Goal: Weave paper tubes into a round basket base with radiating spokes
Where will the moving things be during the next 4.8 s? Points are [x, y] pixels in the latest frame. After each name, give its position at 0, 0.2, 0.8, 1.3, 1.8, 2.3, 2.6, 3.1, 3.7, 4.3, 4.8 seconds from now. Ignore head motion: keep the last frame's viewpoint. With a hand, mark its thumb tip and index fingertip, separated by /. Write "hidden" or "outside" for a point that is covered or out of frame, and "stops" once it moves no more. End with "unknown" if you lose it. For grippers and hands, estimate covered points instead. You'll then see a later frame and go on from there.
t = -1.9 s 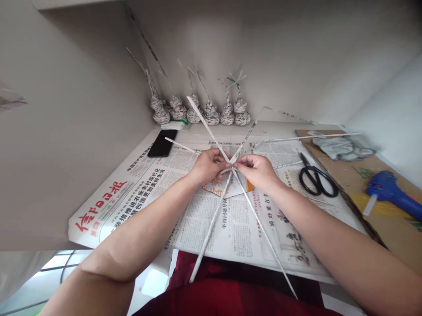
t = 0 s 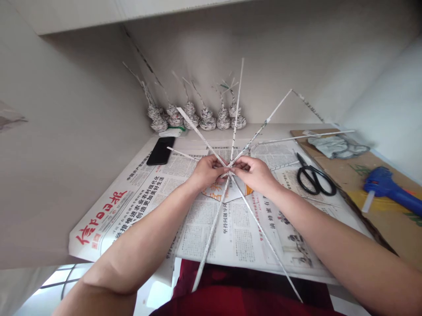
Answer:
right hand: [232, 169]/[231, 166] [232, 168]/[232, 167] [231, 168]/[233, 167] [235, 164]/[238, 167] [238, 169]/[243, 180] [258, 164]/[251, 162] [248, 182]/[244, 175] [228, 164]/[229, 168] [231, 164]/[235, 170] stops

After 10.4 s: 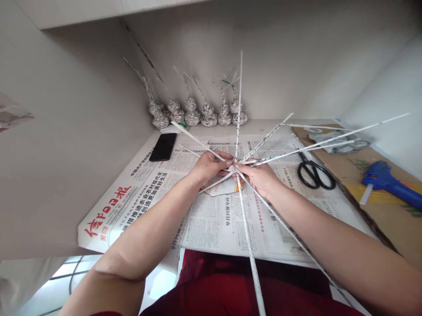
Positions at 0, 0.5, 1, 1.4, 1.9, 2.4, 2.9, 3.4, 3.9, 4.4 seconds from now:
left hand: [234, 163]/[233, 159] [234, 162]/[231, 162] [224, 153]/[219, 158] [233, 161]/[229, 161] [233, 159]/[227, 160] [236, 169]/[233, 162] [235, 168]/[234, 158] [238, 166]/[234, 161] [241, 162]/[236, 164] [241, 164]/[237, 163]
right hand: [232, 165]/[237, 163] [231, 164]/[237, 165] [235, 162]/[238, 161] [235, 164]/[237, 163] [234, 164]/[235, 166] [235, 163]/[237, 162] [236, 160]/[238, 161] stops

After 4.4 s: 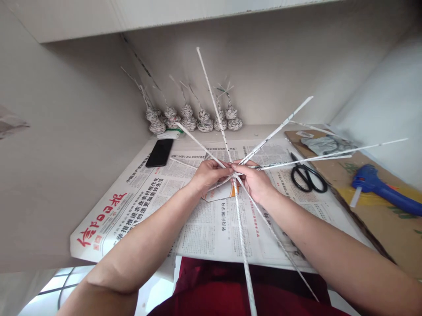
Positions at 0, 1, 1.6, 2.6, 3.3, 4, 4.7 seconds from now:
woven newspaper-tube base with radiating spokes: [234, 172] [230, 171] [229, 171] stops
left hand: [236, 170]/[232, 168] [233, 167]/[226, 167] [233, 168]/[225, 168] [229, 164]/[221, 164] [228, 167]/[221, 165] [226, 168]/[222, 166] [228, 172]/[226, 166]
right hand: [232, 166]/[234, 164] [232, 165]/[238, 165] [233, 169]/[236, 165] [231, 166]/[235, 166] [230, 168]/[231, 170] [229, 170]/[230, 165] [229, 172]/[231, 173]

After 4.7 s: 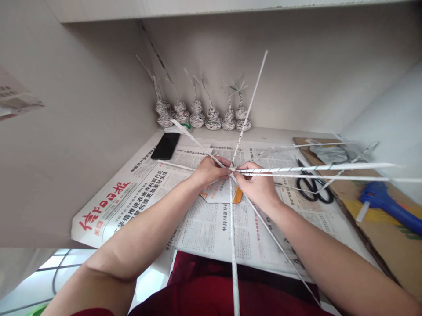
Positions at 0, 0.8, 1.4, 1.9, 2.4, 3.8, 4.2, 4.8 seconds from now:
right hand: [235, 172]/[237, 173] [238, 172]/[238, 174] [236, 172]/[233, 173] [237, 170]/[238, 173] [238, 167]/[243, 170] [239, 168]/[238, 164] [250, 154]/[246, 162] [236, 169]/[236, 172]

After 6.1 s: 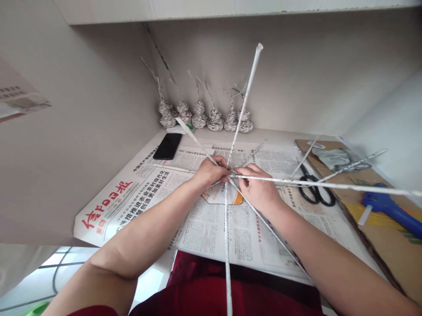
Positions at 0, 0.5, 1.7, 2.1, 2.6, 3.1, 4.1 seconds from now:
woven newspaper-tube base with radiating spokes: [229, 174] [229, 172] [236, 169] [237, 171] [235, 172] [238, 170] [239, 175]
left hand: [231, 173]/[229, 169] [229, 171]/[229, 165] [240, 166]/[234, 161] [240, 167]/[235, 163] [238, 167]/[234, 166] [239, 166]/[233, 165] [242, 173]/[234, 169]
right hand: [242, 176]/[233, 172] [241, 177]/[232, 175] [237, 166]/[238, 169] [239, 168]/[239, 169] [237, 170]/[239, 171] [242, 165]/[242, 173] [241, 171]/[243, 173]

